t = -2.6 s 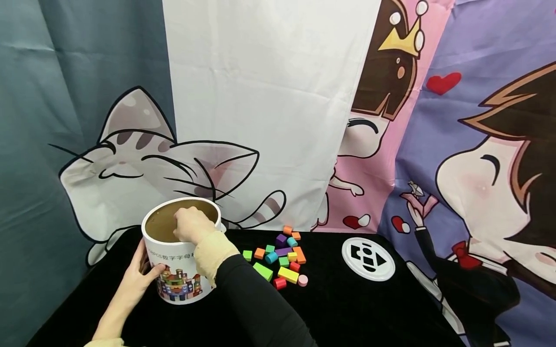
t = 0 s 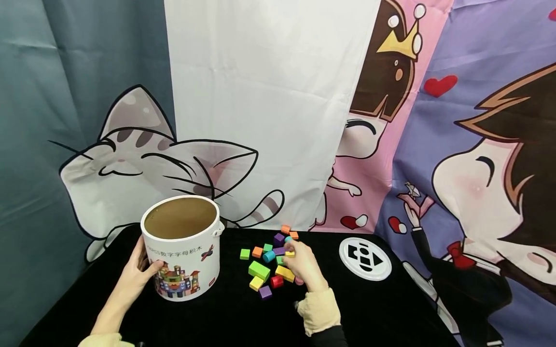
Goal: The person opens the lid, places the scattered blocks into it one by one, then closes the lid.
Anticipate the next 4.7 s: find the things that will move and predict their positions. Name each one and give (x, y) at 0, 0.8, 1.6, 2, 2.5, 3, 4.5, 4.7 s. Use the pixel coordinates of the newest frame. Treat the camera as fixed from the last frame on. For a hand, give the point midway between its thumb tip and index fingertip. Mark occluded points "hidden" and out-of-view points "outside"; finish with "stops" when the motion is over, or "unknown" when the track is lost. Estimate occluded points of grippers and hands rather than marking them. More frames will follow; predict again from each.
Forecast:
pink cylinder block: (299, 281) hidden hidden (302, 278) (299, 269) (287, 264) (187, 219) (179, 216)
right hand: (282, 256) (298, 280) (298, 284) (301, 283) (297, 272) (283, 272) (182, 223) (176, 223)

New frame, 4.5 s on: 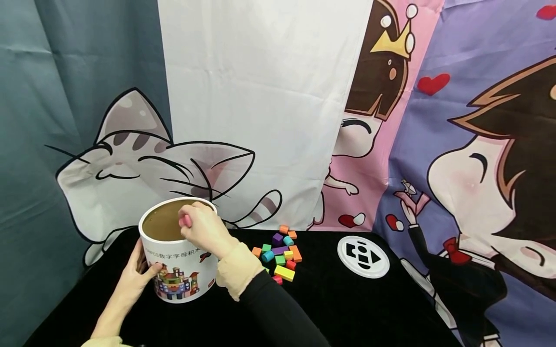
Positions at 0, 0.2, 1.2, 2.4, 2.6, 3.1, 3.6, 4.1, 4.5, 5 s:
right hand: (181, 225) (175, 225) (171, 232) (167, 222) (167, 212) (239, 220) (287, 249) (287, 259) (284, 262) (285, 269)

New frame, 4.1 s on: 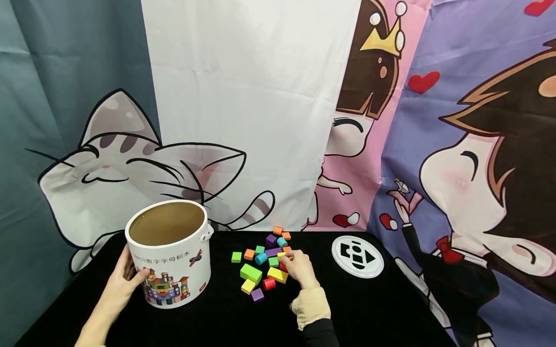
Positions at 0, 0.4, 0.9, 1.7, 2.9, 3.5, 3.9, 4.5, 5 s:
small red block: (282, 267) hidden hidden (288, 263) (248, 247) (176, 222) (165, 217) (162, 223) hidden
right hand: (280, 261) (277, 263) (278, 271) (286, 269) (243, 249) (169, 226) (161, 222) (161, 229) (164, 232)

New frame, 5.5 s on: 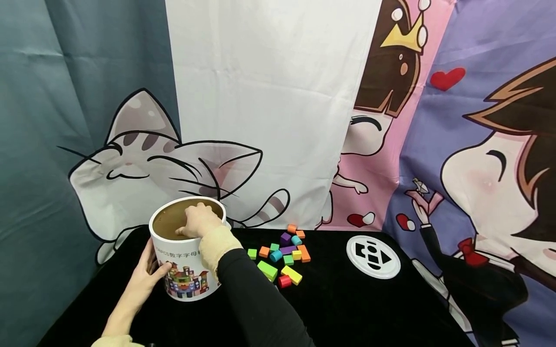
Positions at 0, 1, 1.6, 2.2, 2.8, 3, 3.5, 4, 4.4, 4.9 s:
right hand: (177, 227) (185, 206) (224, 207) (275, 258) (278, 281) (279, 286) (279, 292) (282, 291) (279, 282) (274, 277)

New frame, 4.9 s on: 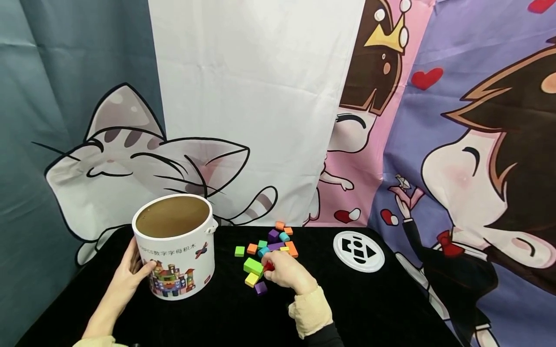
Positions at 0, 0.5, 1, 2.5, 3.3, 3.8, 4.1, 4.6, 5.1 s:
red cube block: (269, 267) (254, 270) (227, 250) hidden hidden hidden hidden hidden hidden
right hand: (263, 274) (247, 275) (221, 256) (162, 229) (156, 222) (161, 210) (167, 203) (199, 215) (271, 237)

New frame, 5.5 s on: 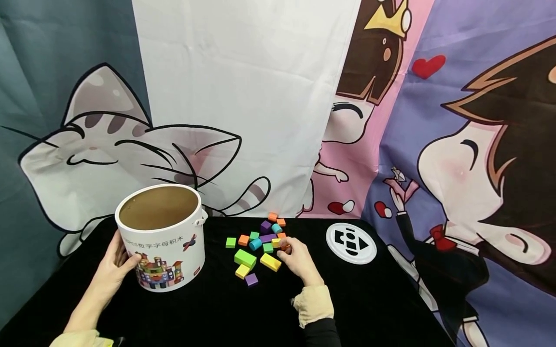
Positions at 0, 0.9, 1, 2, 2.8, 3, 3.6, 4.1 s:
long yellow block: (270, 262) (269, 262) (269, 262) (271, 260) (259, 252) (252, 250) (192, 211) (155, 210)
right hand: (278, 252) (274, 267) (275, 268) (278, 264) (266, 257) (259, 254) (201, 215) (160, 210)

